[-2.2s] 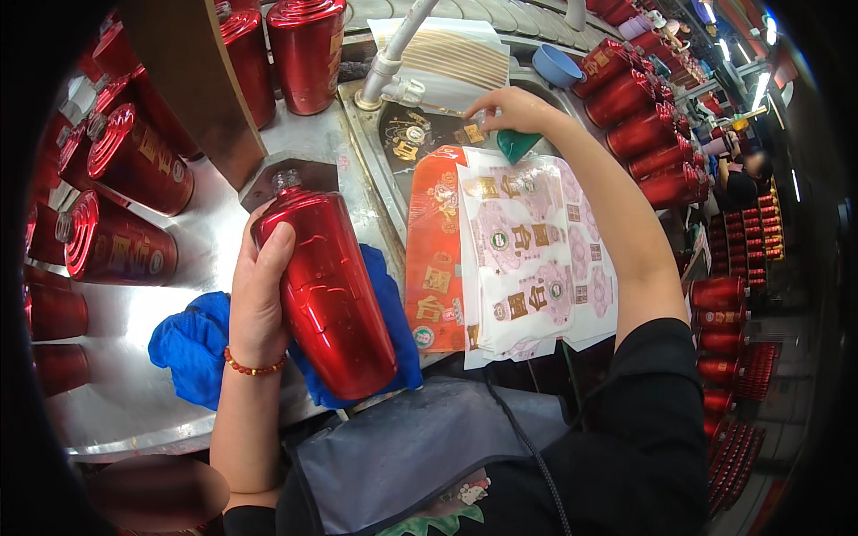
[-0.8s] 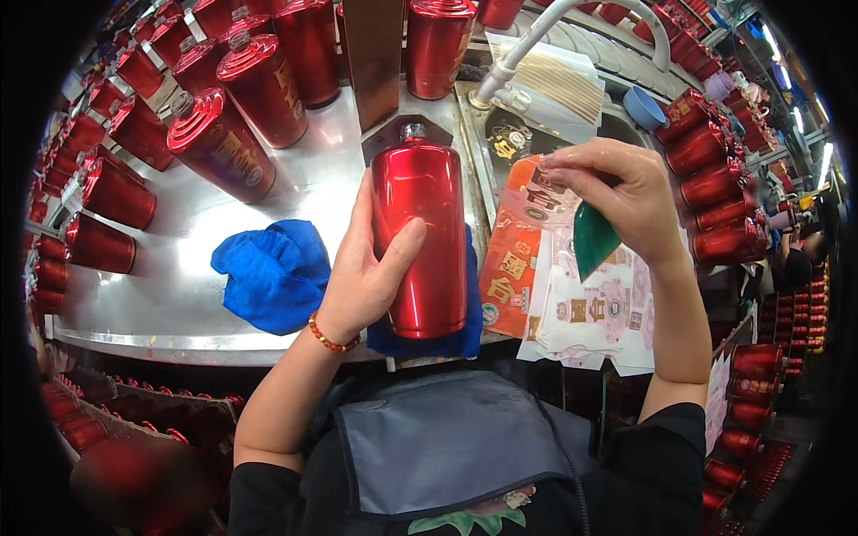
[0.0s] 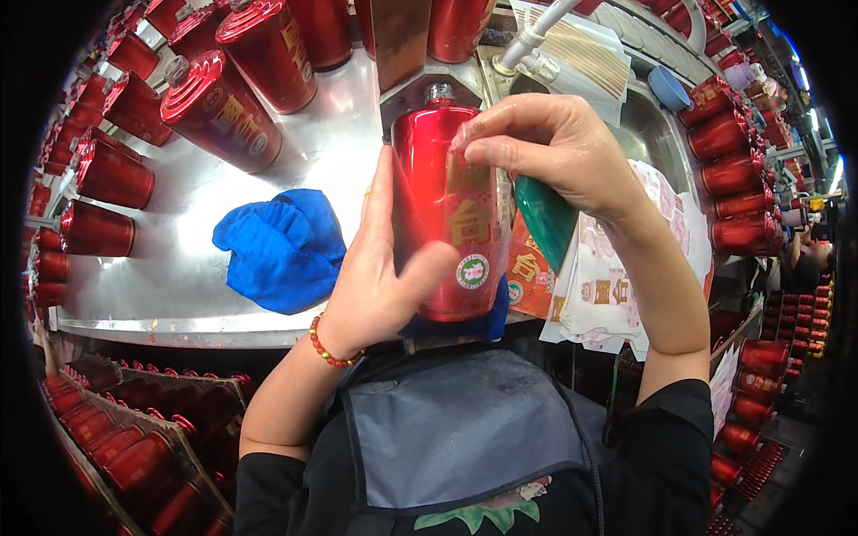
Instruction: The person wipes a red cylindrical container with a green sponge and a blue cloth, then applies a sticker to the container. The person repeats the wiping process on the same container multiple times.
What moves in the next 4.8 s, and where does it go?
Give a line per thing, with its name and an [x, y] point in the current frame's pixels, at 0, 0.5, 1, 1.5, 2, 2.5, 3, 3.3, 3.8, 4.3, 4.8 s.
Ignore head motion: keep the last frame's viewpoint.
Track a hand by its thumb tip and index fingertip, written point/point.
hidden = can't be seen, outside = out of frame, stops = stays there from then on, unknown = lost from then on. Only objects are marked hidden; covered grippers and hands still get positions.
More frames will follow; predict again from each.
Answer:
green flat scraper sponge: [546, 218] [519, 209] [509, 204] [501, 201] [538, 296] [526, 315] [517, 316] [536, 308] [528, 320] [523, 322] [537, 307]
gold-lettered sticker: [471, 214] [459, 206] [453, 202] [451, 201] [454, 198] [449, 196] [442, 198] [443, 196] stops
left hand: [452, 249]/[389, 148] [458, 259]/[391, 157] [456, 248]/[391, 151] [451, 246]/[389, 153] [402, 237]/[391, 191] [405, 146]/[391, 115] [425, 141]/[402, 107] [397, 198]/[385, 151] [385, 240]/[382, 191] [430, 162]/[412, 119] [411, 181]/[399, 140]
right hand: [478, 154]/[462, 145] [462, 136]/[451, 125] [454, 128]/[444, 121] [462, 119]/[450, 92] [485, 235]/[486, 173] [471, 257]/[484, 177] [465, 260]/[478, 177] [483, 249]/[484, 184] [478, 269]/[474, 200] [471, 269]/[473, 196] [493, 242]/[483, 190]

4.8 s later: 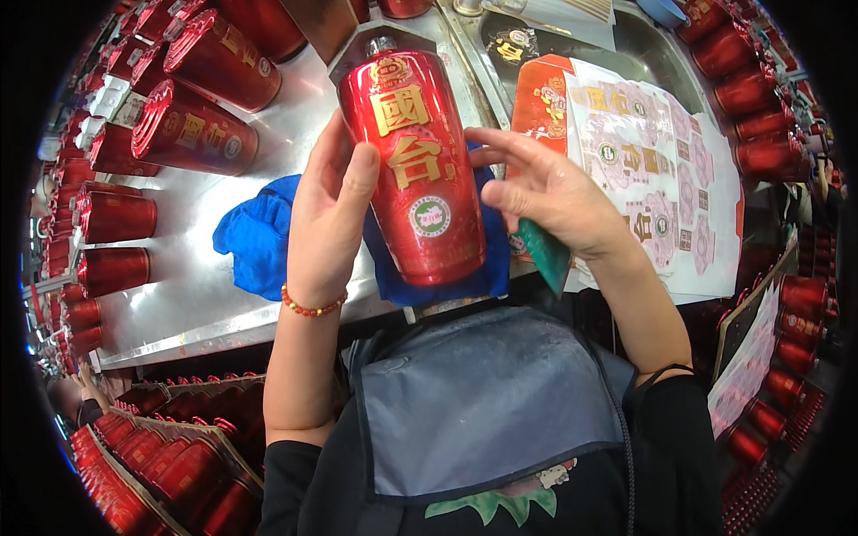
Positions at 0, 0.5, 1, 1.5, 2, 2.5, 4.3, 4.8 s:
red glossy bottle: [412, 163] [413, 158] [417, 158] [430, 158] [427, 156] [426, 156] [429, 166] [422, 168]
green flat scraper sponge: [544, 255] [517, 175] [528, 168] [475, 319] [452, 297] [487, 240] [429, 49] [461, 6]
gold-lettered sticker: [412, 146] [413, 137] [420, 135] [450, 128] [460, 115] [448, 126] [439, 159] [426, 161]
left hand: [371, 143]/[363, 104] [410, 197]/[381, 129] [417, 194]/[381, 131] [470, 260]/[359, 126] [471, 244]/[359, 128] [460, 258]/[355, 138] [458, 278]/[371, 145] [458, 278]/[368, 145]
right hand: [477, 189]/[466, 135] [525, 143]/[502, 120] [523, 163]/[516, 138] [512, 302]/[483, 305] [494, 297]/[439, 288] [519, 248]/[471, 238] [425, 67]/[415, 41] [438, 30]/[436, 11]

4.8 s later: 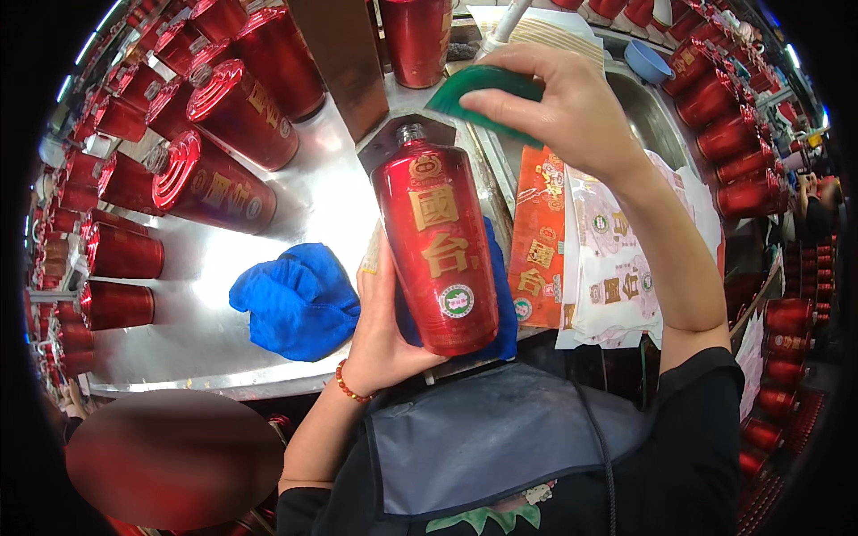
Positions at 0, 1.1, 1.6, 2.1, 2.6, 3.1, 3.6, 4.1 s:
green flat scraper sponge: [483, 99] [512, 211] [490, 307] [554, 322] [467, 374] [464, 393] [551, 225] [466, 115]
gold-lettered sticker: [441, 239] [435, 233] [440, 226] [450, 230] [455, 232] [461, 233] [448, 233] [443, 239]
left hand: [467, 342]/[389, 223] [460, 341]/[390, 225] [459, 335]/[388, 222] [465, 326]/[388, 217] [471, 318]/[398, 221] [463, 323]/[384, 226] [456, 333]/[391, 236] [446, 362]/[375, 258]
right hand: [462, 124]/[458, 101] [513, 223]/[505, 197] [524, 325]/[502, 314] [530, 334]/[525, 315] [512, 362]/[474, 345] [496, 366]/[482, 353] [529, 251]/[532, 232] [449, 163]/[447, 134]

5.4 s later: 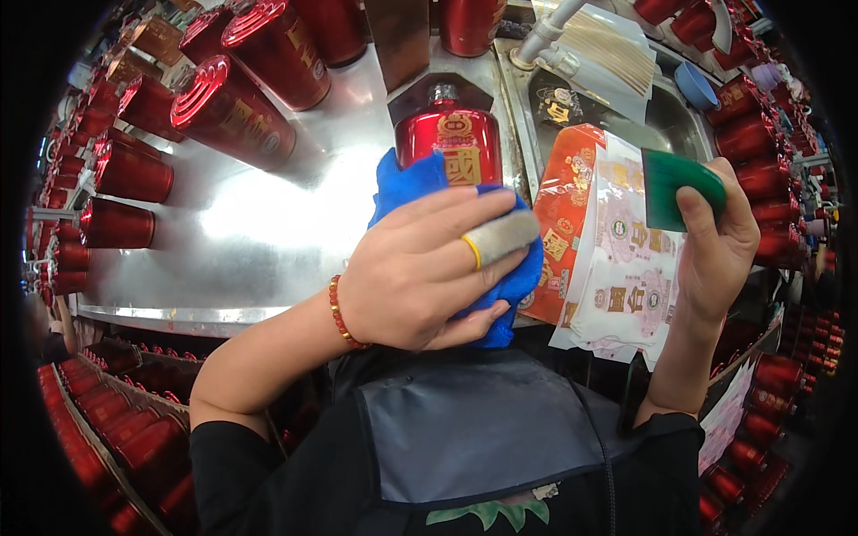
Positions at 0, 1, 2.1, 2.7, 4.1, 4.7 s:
red glossy bottle: [449, 181] [462, 210] [446, 207] [450, 208] [465, 211] [465, 210]
green flat scraper sponge: [678, 189] [492, 239] [504, 278] [557, 210] [499, 236] [521, 126]
crumpled blue cloth: [449, 234] [311, 218] stops
gold-lettered sticker: [459, 167] [478, 198] [443, 194] [451, 198] [484, 195] [483, 200]
left hand: [489, 299]/[510, 250] [490, 303]/[404, 180] [439, 221]/[403, 153] [459, 304]/[388, 163] [489, 313]/[409, 177] [492, 310]/[408, 175]
right hand: [666, 189]/[673, 165] [528, 259]/[501, 223] [468, 225]/[511, 214] [544, 185]/[549, 159] [542, 230]/[503, 195] [522, 151]/[496, 115]

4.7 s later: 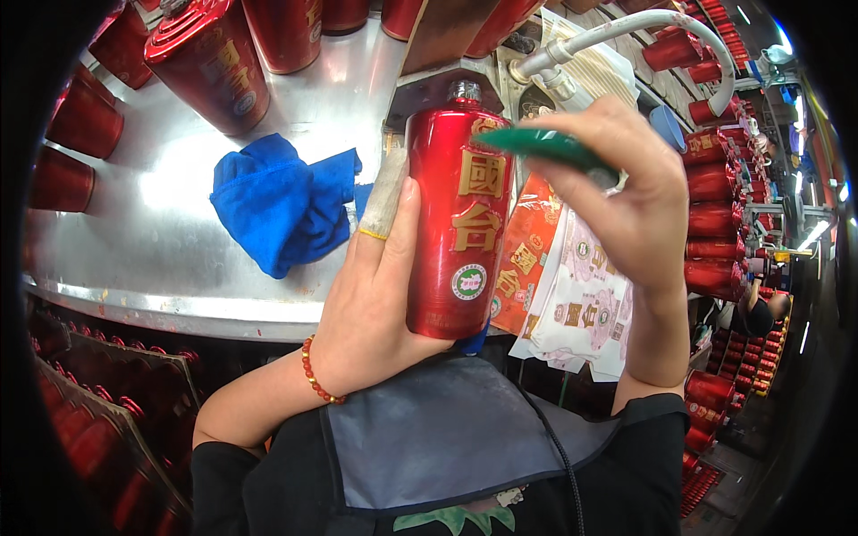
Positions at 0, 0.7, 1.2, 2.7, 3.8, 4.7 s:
red glossy bottle: [459, 217] [449, 218] [438, 214] [466, 156] [451, 219] [451, 216]
green flat scraper sponge: [544, 147] [542, 123] [559, 175] [604, 278] [518, 180] [526, 165]
crumpled blue cloth: [283, 202] [283, 202] [283, 202] [459, 216] [306, 222] [306, 222]
gold-lettered sticker: [479, 209] [466, 213] [441, 204] [478, 139] [458, 209] [452, 206]
left hand: [463, 319]/[412, 170] [454, 322]/[403, 173] [442, 314]/[395, 165] [494, 319]/[514, 295] [451, 336]/[404, 172] unknown
right hand: [536, 171]/[525, 130] [543, 130]/[540, 86] [548, 179]/[548, 153] [580, 284]/[604, 265] [511, 201]/[508, 165] [541, 156]/[535, 122]

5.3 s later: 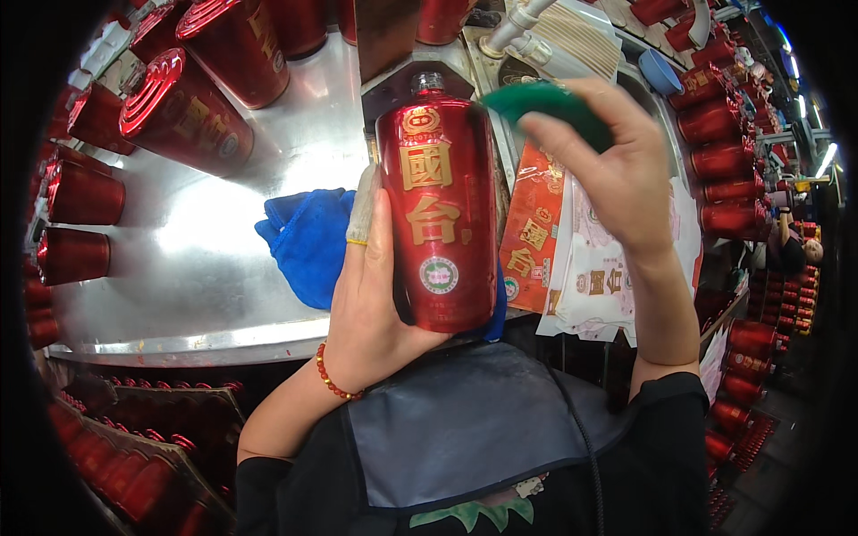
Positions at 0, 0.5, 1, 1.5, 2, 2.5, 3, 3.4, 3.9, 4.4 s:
red glossy bottle: [438, 209] [437, 149] [437, 149] [437, 149] [437, 149] [458, 203] [443, 205] [444, 209] [445, 211] [429, 207]
green flat scraper sponge: [547, 111] [566, 135] [634, 182] [625, 191] [462, 213] [639, 125] [579, 114] [592, 109] [610, 105] [712, 226]
crumpled blue cloth: [307, 244] [331, 242] [441, 214] [460, 226] [256, 270] stops
gold-lettered sticker: [430, 201] [431, 132] [431, 132] [431, 132] [431, 132] [425, 194] hidden hidden hidden hidden
left hand: [468, 317]/[381, 182] [366, 260]/[355, 208] [508, 283]/[516, 249] [487, 250]/[488, 217] [455, 343]/[369, 209] [465, 322]/[392, 194] [456, 322]/[385, 206] [456, 316]/[375, 196] [449, 302]/[375, 189] [418, 293]/[355, 190]
right hand: [518, 154]/[519, 126] [547, 161]/[552, 132] [620, 191]/[631, 168] [609, 202]/[621, 176] [509, 212]/[469, 186] [634, 91]/[622, 99] [557, 93]/[564, 87] [568, 89]/[578, 85] [582, 85]/[589, 67] [695, 198]/[696, 198]

